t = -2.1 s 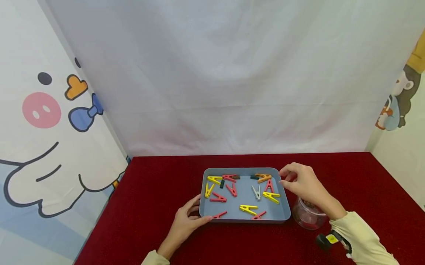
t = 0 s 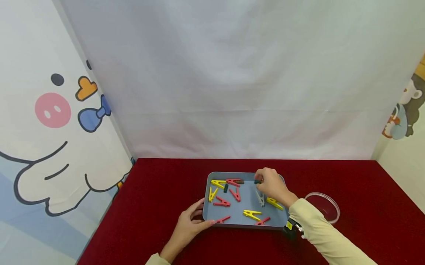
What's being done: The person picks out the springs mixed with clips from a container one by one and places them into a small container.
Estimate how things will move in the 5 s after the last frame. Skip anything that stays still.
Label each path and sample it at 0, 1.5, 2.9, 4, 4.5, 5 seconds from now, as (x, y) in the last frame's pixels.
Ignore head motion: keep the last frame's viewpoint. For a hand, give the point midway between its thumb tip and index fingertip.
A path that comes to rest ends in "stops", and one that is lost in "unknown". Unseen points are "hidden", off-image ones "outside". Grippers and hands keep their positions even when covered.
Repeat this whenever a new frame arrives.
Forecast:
dark green spring: (257, 182) (256, 183) (253, 184) (257, 189) (259, 192) (260, 194)
right hand: (250, 180) (250, 182) (248, 182) (250, 189) (251, 191) (252, 193)

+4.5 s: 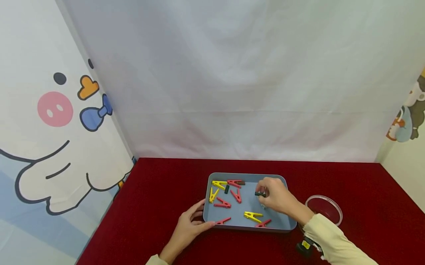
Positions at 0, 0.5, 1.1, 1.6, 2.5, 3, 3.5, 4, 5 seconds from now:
dark green spring: (260, 194) (261, 196) (267, 198) (272, 200) (287, 204) (299, 206) (304, 205) (308, 207) (312, 208)
right hand: (252, 192) (253, 194) (259, 196) (263, 198) (279, 203) (289, 204) (294, 204) (298, 205) (302, 205)

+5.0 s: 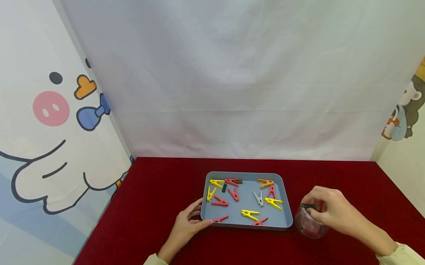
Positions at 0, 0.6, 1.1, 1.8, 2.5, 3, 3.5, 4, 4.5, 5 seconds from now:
dark green spring: (308, 205) (315, 206) (317, 206) (317, 208) (313, 214) stops
right hand: (298, 203) (304, 204) (306, 204) (307, 205) (302, 203) (294, 199) (286, 198) (277, 194) (267, 191) (259, 190)

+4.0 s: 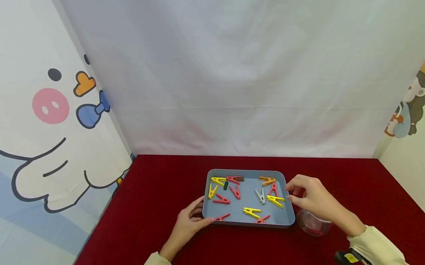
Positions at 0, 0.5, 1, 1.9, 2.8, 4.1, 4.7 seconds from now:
right hand: (279, 192) (269, 189) (261, 188) (253, 188) (245, 186) (233, 183) (227, 184)

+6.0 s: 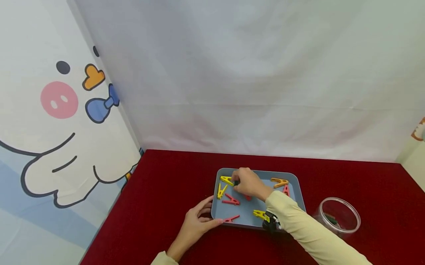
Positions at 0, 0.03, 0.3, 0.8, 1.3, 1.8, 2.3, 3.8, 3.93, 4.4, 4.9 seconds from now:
dark green spring: (236, 183) (237, 183) (237, 183) (237, 184) (238, 182) (240, 183) (244, 183) (256, 185) (258, 185) (262, 186) (267, 189)
right hand: (229, 182) (229, 182) (230, 183) (232, 182) (231, 181) (233, 182) (236, 182) (249, 184) (251, 184) (255, 186) (259, 188)

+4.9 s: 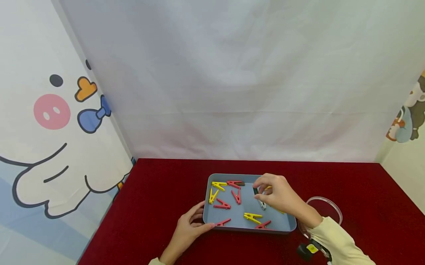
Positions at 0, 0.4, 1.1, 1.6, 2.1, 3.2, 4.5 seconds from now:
dark green spring: (256, 191) (258, 191) (263, 192) (265, 191) (272, 194) (289, 196) (303, 199)
right hand: (248, 190) (250, 190) (255, 190) (257, 191) (264, 192) (280, 195) (293, 198)

